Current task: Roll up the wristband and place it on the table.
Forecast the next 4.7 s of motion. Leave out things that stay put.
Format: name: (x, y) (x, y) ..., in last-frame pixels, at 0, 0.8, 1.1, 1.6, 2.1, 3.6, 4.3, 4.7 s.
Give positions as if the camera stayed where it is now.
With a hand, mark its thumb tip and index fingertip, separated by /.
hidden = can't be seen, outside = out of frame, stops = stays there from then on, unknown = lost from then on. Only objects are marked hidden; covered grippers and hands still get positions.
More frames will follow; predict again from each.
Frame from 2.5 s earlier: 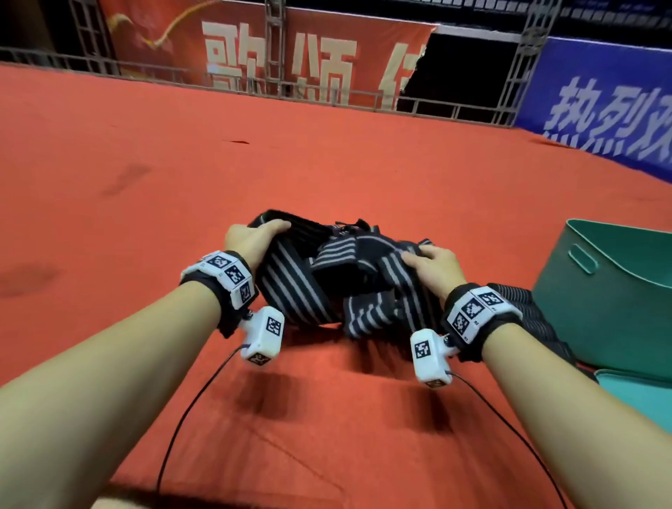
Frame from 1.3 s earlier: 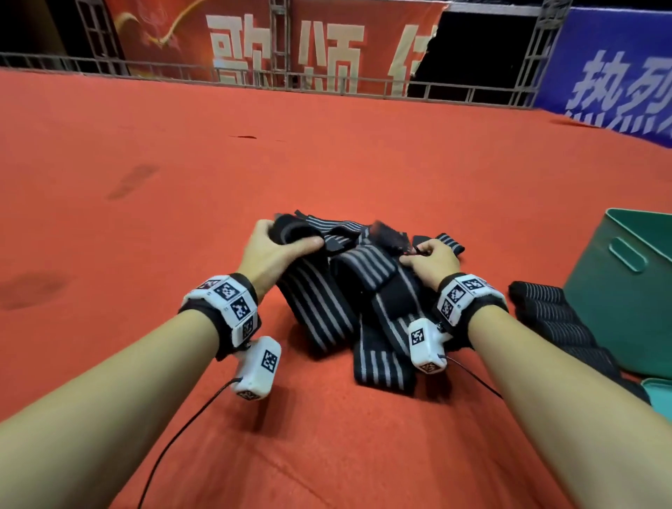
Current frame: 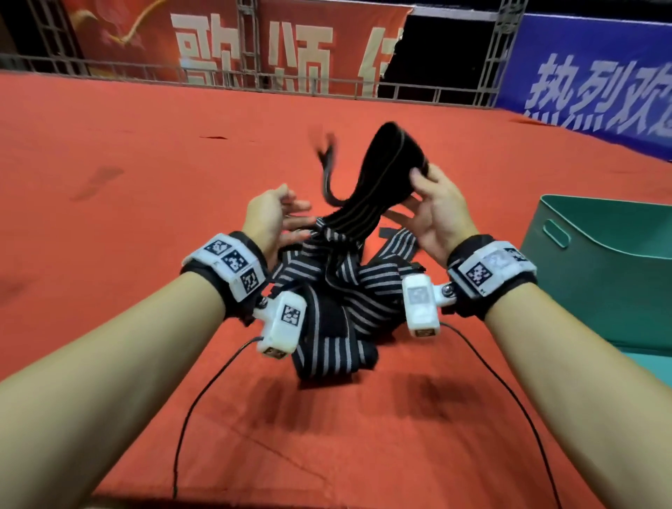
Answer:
black wristband with grey stripes: hidden hidden hidden (304, 363) (331, 344) (347, 322) (373, 338) (365, 340)
black wristband with grey stripes: (376, 189) (418, 220) (407, 222) (383, 326) (391, 327) (435, 257) (429, 273) (424, 280)
pile of striped black wristbands: (341, 289) (330, 284) (325, 286) (329, 294) (321, 281) stops
left hand: (289, 194)/(300, 198) (308, 255)/(305, 257) (305, 284)/(285, 298) (254, 332)/(260, 337) (322, 288)/(331, 273) (351, 232)/(356, 236) (393, 261)/(400, 242) (393, 255)/(393, 252)
right hand: (406, 176)/(399, 168) (453, 165)/(448, 157) (436, 170)/(432, 154) (371, 307)/(366, 299) (390, 307)/(403, 292) (445, 225)/(454, 211) (410, 226)/(426, 225) (405, 236)/(414, 226)

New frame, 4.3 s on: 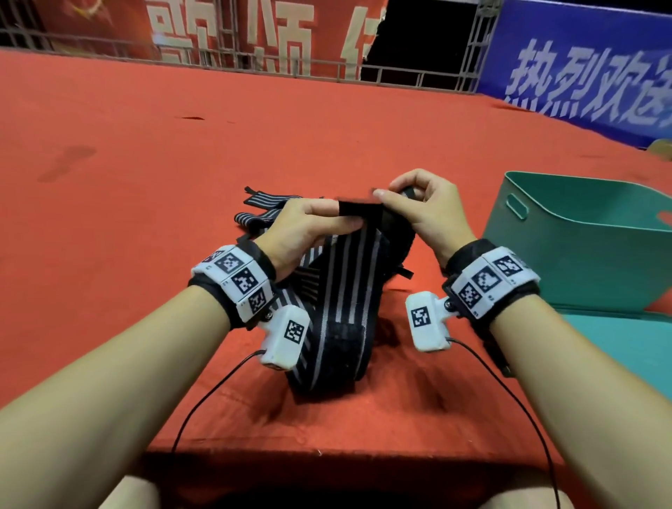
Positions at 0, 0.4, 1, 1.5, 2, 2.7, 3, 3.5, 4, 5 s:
black wristband with grey stripes: (341, 299) (335, 303) (293, 295) (299, 276) (310, 254) (308, 268) (308, 268) (306, 276) (303, 241) (309, 260)
black wristband with grey stripes: (394, 239) (390, 247) (380, 262) (388, 268) (369, 244) (348, 264) (356, 266) (337, 279) (323, 246) (341, 260)
left hand: (359, 225)/(366, 210) (359, 221)/(361, 220) (290, 218)/(288, 220) (284, 185)/(291, 188) (292, 164)/(299, 168) (317, 163)/(331, 182) (298, 159)/(294, 197) (333, 167)/(337, 177) (312, 124)/(324, 142) (335, 191)/(354, 195)
right hand: (376, 194)/(391, 193) (371, 204)/(381, 196) (407, 249)/(406, 213) (417, 197)/(420, 227) (367, 173)/(363, 170) (331, 181)/(338, 173) (352, 176)/(371, 177) (306, 206)/(317, 183) (310, 190)/(321, 179) (336, 157)/(337, 157)

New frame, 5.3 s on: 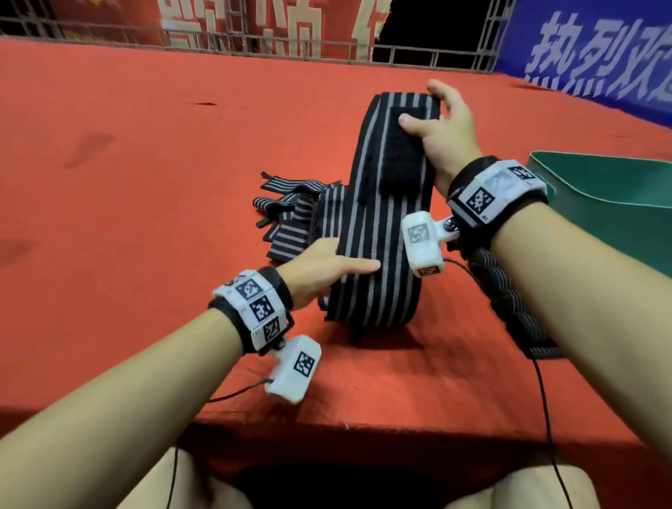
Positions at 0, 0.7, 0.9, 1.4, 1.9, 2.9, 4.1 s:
black wristband with grey stripes: (362, 215) (370, 230) (356, 230) (335, 260) (337, 256) (341, 276) (347, 250)
black wristband with grey stripes: (388, 210) (392, 230) (370, 225) (352, 257) (358, 256) (367, 271) (377, 249)
left hand: (375, 267)/(379, 255) (377, 295)/(379, 299) (330, 166)/(372, 219) (310, 188)/(316, 217) (307, 171)/(336, 195) (342, 188)/(327, 179) (355, 149)/(363, 151)
right hand: (401, 129)/(424, 93) (418, 151)/(424, 124) (389, 176)/(400, 155) (345, 222)/(350, 213) (347, 229)/(360, 201) (371, 211)/(380, 233) (388, 188)/(391, 175)

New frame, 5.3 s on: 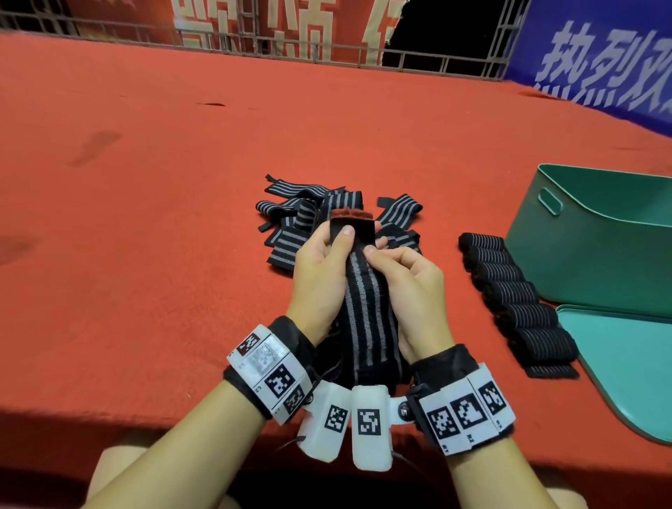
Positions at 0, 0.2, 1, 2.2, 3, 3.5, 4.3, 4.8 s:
black wristband with grey stripes: (352, 315) (351, 315) (368, 284) (341, 228) (323, 214) (333, 273) hidden hidden
black wristband with grey stripes: (370, 313) (373, 313) (381, 274) (357, 222) (333, 208) (346, 273) (357, 320) (367, 319)
left hand: (349, 232)/(365, 228) (348, 232)/(366, 233) (389, 222)/(384, 214) (324, 117)/(333, 118) (264, 64)/(242, 60) (326, 150)/(320, 144) (365, 263)/(363, 260) (363, 246)/(372, 254)
right hand: (367, 252)/(368, 264) (371, 248)/(376, 251) (376, 179)/(378, 174) (352, 244)/(347, 236) (348, 267)/(356, 278) (346, 383)/(341, 358) (375, 260)/(368, 254) (398, 223)/(393, 225)

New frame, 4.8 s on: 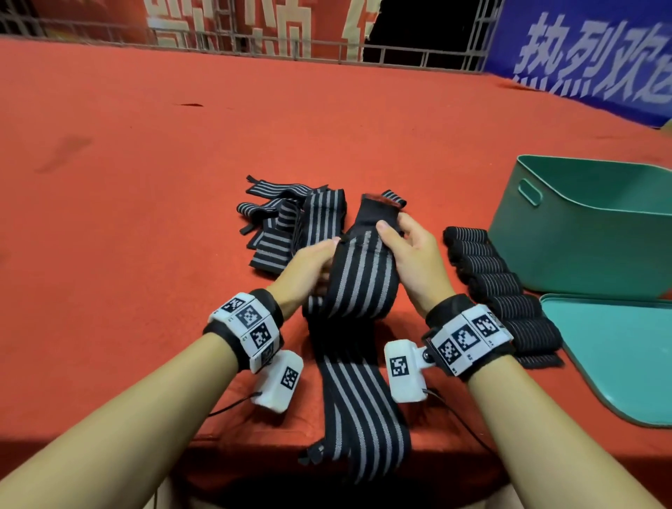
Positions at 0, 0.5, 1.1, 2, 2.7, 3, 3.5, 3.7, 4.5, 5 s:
black wristband with grey stripes: (352, 320) (393, 281) (361, 335) (361, 357) (360, 357) (360, 359) (361, 359) (359, 362) (362, 343) (368, 349)
pile of striped black wristbands: (307, 226) (307, 226) (312, 234) (323, 233) stops
left hand: (345, 245)/(355, 253) (417, 343)/(419, 364) (321, 226)/(325, 242) (351, 294)/(360, 284) (354, 280)/(353, 267) (351, 286)/(353, 273) (348, 264)/(355, 281) (365, 280)/(355, 281) (356, 291)/(356, 268) (359, 285)/(353, 278)
right hand: (379, 220)/(374, 223) (420, 120)/(413, 112) (382, 222)/(381, 230) (363, 287)/(353, 272) (366, 282)/(359, 272) (364, 288)/(360, 274) (367, 297)/(366, 275) (370, 302)/(364, 284) (373, 273)/(364, 269) (372, 295)/(372, 271)

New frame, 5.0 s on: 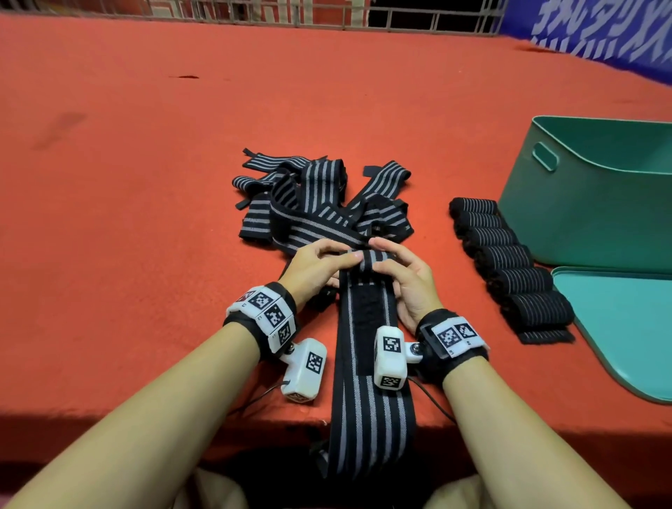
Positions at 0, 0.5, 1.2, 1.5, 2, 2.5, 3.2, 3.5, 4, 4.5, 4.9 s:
black wristband with grey stripes: (368, 325) (362, 322) (356, 312) (349, 299) (352, 292) (355, 296) (357, 297) (359, 294) stops
left hand: (358, 259)/(352, 252) (357, 256)/(354, 253) (343, 244)/(340, 237) (333, 222)/(324, 215) (338, 216)/(324, 203) (339, 243)/(333, 218) (347, 262)/(345, 242) (351, 260)/(352, 245) (351, 257)/(352, 247) (355, 246)/(349, 243) (360, 232)/(357, 258)
right hand: (371, 270)/(372, 244) (366, 278)/(370, 250) (379, 240)/(356, 247) (351, 275)/(343, 275) (347, 293)/(344, 277) (375, 238)/(375, 233) (370, 261)/(373, 244) (366, 264)/(366, 245) (368, 259)/(368, 241) (369, 277)/(377, 244) (364, 288)/(369, 246)

